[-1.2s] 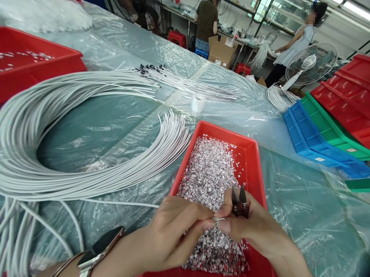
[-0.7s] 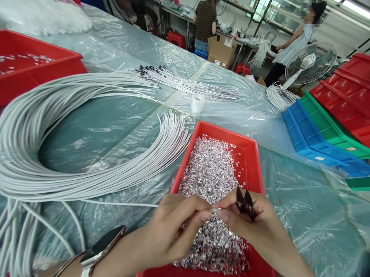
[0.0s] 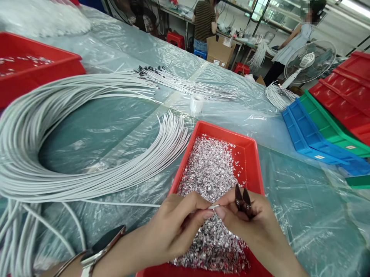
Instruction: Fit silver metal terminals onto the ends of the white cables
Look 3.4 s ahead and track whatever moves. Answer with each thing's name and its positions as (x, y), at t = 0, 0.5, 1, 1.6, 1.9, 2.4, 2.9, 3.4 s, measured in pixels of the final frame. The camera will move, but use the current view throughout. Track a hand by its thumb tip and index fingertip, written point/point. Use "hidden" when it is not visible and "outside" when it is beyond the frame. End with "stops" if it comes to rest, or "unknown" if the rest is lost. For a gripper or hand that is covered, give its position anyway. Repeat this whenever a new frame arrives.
left hand: (206, 212)/(210, 218) (206, 211)/(207, 224) (204, 208)/(207, 224) (204, 204)/(205, 220) (205, 206)/(204, 222) (204, 211)/(207, 223) (204, 212)/(205, 223) (205, 209)/(203, 226)

